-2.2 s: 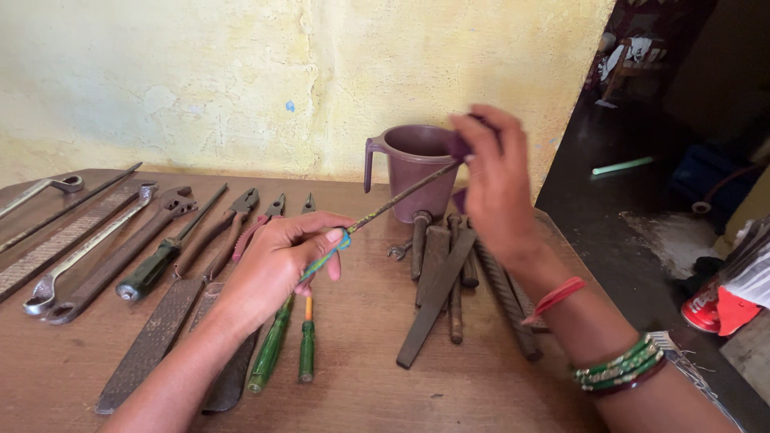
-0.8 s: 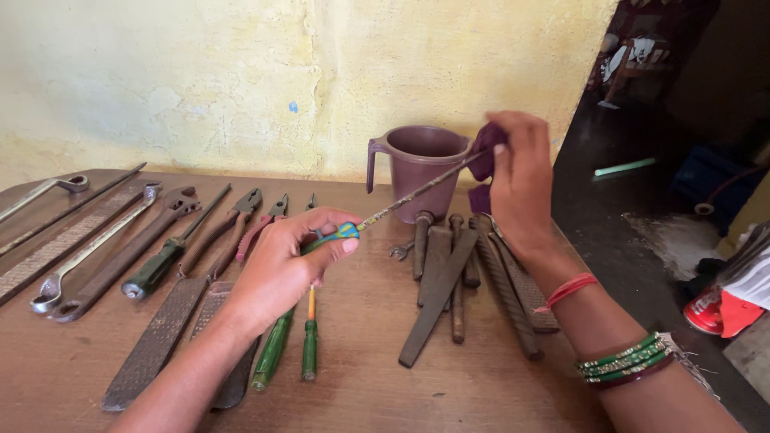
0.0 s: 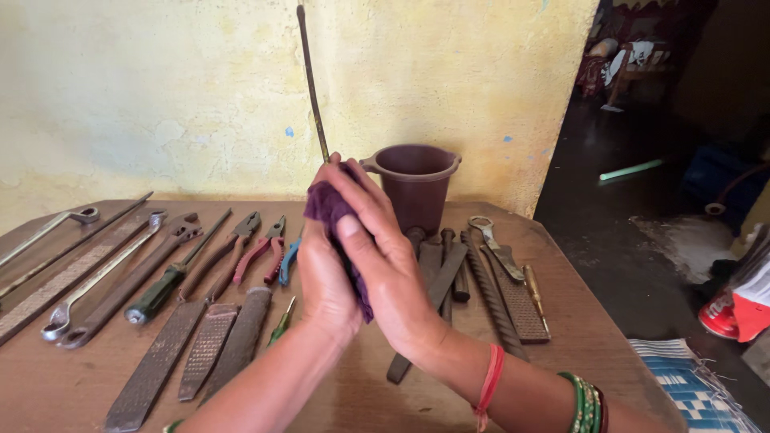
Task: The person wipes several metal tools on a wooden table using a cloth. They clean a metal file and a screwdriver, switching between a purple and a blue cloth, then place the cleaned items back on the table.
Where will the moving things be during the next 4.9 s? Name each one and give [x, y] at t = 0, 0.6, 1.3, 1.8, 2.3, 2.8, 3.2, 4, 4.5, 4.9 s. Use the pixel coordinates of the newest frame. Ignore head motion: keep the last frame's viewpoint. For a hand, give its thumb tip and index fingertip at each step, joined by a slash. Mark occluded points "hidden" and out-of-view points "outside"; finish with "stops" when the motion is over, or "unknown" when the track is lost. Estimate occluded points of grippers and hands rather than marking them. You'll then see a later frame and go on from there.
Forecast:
long screwdriver with blue and yellow handle: [324, 150] [333, 161] [314, 168] [293, 176] [305, 174] [301, 176] [288, 177] [287, 176] [338, 192] [388, 222]
purple cloth: [337, 229] [388, 253] [381, 257] [355, 235] [388, 256] [388, 243] [356, 235] [356, 223] [390, 212] [398, 218]
left hand: [316, 202]/[343, 171] [367, 195]/[372, 175] [349, 190]/[361, 182] [324, 188]/[334, 197] [340, 190]/[347, 201] [334, 182]/[343, 199] [317, 189]/[329, 196] [322, 192]/[328, 193] [356, 210]/[360, 208] [388, 234]/[391, 247]
right hand: [351, 218]/[336, 170] [388, 184]/[366, 219] [370, 193]/[360, 209] [333, 254]/[340, 203] [368, 193]/[359, 202] [363, 202]/[368, 211] [342, 237]/[337, 206] [349, 223]/[353, 197] [388, 187]/[385, 195] [398, 185]/[391, 174]

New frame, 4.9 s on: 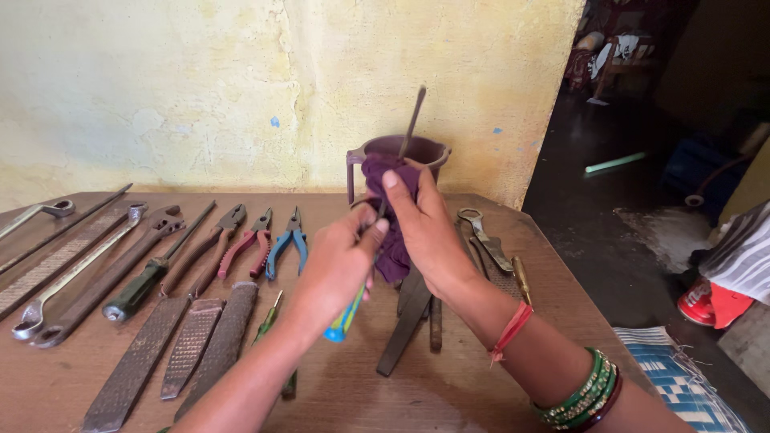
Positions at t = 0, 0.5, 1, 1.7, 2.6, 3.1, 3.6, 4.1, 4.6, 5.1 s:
long screwdriver with blue and yellow handle: [381, 214] [374, 232] [366, 226] [331, 260] [379, 298] [375, 297] [408, 290] [410, 279] [414, 276] [423, 273]
purple cloth: [392, 210] [400, 209] [415, 199] [418, 223] [447, 292] stops
left hand: [381, 227]/[385, 240] [377, 238]/[378, 237] [375, 241]/[376, 252] [347, 218]/[353, 230] [384, 250]/[378, 256] [393, 243]/[390, 245] [410, 236]/[410, 239] [406, 235]/[406, 234] [412, 243]/[401, 230] [414, 235]/[398, 229]
right hand: [392, 176]/[385, 165] [414, 168]/[406, 160] [430, 159]/[421, 155] [420, 231]/[415, 212] [394, 259]/[389, 236] [397, 252]/[395, 239] [403, 280]/[403, 233] [389, 294]/[402, 225] [394, 296]/[403, 224] [398, 308]/[424, 209]

